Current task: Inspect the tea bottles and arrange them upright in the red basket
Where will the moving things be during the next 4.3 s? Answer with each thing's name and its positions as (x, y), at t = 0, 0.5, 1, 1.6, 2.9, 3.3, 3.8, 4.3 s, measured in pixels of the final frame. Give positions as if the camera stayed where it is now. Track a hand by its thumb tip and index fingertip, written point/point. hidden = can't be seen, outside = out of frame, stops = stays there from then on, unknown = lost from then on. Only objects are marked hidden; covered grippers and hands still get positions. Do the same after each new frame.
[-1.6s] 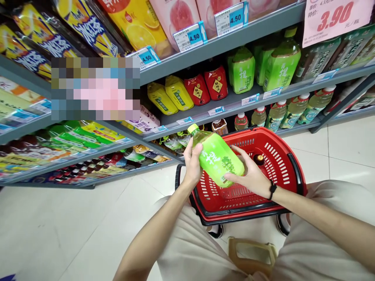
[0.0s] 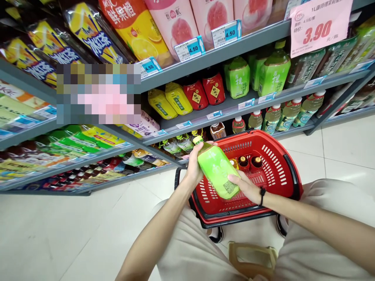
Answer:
green tea bottle with lime cap: (217, 169) (216, 171) (224, 178) (216, 175) (224, 178) (216, 175) (216, 173) (221, 170)
left hand: (203, 142)/(212, 144) (202, 144)/(211, 147) (215, 152)/(221, 155) (205, 146)/(212, 149) (215, 150)/(215, 153) (207, 144)/(207, 149) (205, 141)/(205, 148) (199, 140)/(207, 144)
right hand: (225, 175)/(218, 175) (223, 179)/(218, 176) (223, 176)/(215, 178) (219, 187)/(216, 177) (218, 176)/(215, 179) (217, 189)/(217, 179) (219, 186)/(219, 176) (235, 164)/(218, 174)

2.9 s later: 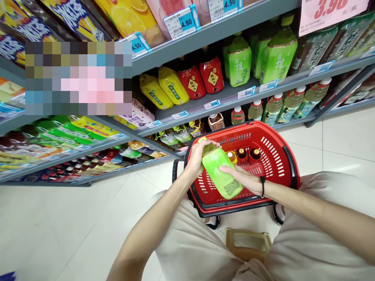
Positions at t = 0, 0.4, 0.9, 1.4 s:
green tea bottle with lime cap: (221, 170) (214, 167) (213, 164) (218, 162)
left hand: (212, 141)/(213, 144) (204, 135)/(204, 140) (201, 132)/(202, 139) (194, 130)/(204, 135)
right hand: (215, 168)/(212, 170) (214, 181)/(214, 171) (216, 178)/(217, 168) (233, 155)/(215, 165)

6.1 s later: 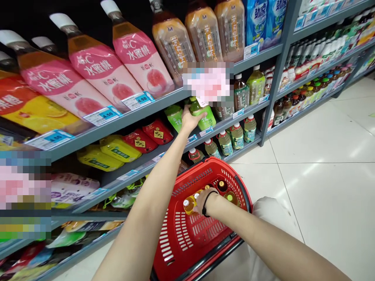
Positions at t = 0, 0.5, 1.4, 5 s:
green tea bottle with lime cap: (203, 115) (182, 124) (157, 224) (169, 220)
left hand: (205, 115)/(193, 106) (188, 128)/(171, 117) (145, 216)/(154, 190) (165, 277)/(154, 234)

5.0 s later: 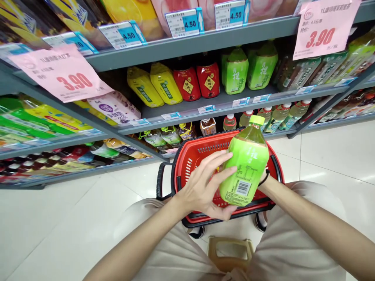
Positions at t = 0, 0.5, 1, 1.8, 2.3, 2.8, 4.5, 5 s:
green tea bottle with lime cap: (245, 164) (246, 168) (262, 188) (241, 172) (232, 152) (221, 164) (211, 181) (212, 182)
left hand: (237, 206)/(237, 170) (237, 188)/(256, 183) (260, 232)/(277, 229) (240, 205)/(247, 188) (232, 201)/(219, 141) (225, 186)/(212, 143) (198, 177)/(215, 164) (201, 172)/(217, 161)

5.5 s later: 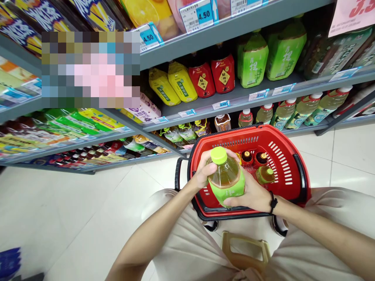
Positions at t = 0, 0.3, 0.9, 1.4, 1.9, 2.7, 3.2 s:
green tea bottle with lime cap: (226, 178) (226, 178) (227, 168) (225, 157) (222, 155) (223, 150) (224, 154)
left hand: (214, 167)/(231, 156) (215, 166)/(232, 155) (216, 139)/(227, 143) (208, 133)/(214, 140) (199, 130)/(214, 132) (196, 132)/(206, 129) (199, 131)/(208, 130)
right hand: (222, 204)/(220, 161) (222, 203)/(220, 162) (228, 170)/(223, 166) (244, 148)/(226, 157) (230, 176)/(244, 140) (244, 155)/(240, 146) (255, 149)/(224, 166)

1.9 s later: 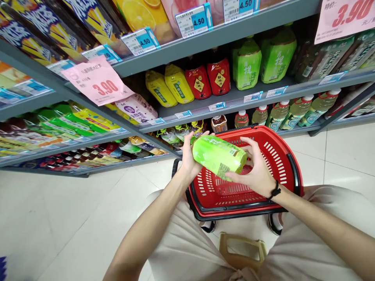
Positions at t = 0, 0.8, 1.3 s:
left hand: (194, 130)/(209, 133) (192, 132)/(202, 130) (194, 132)/(204, 131)
right hand: (224, 175)/(239, 140) (238, 154)/(235, 146) (249, 149)/(220, 166)

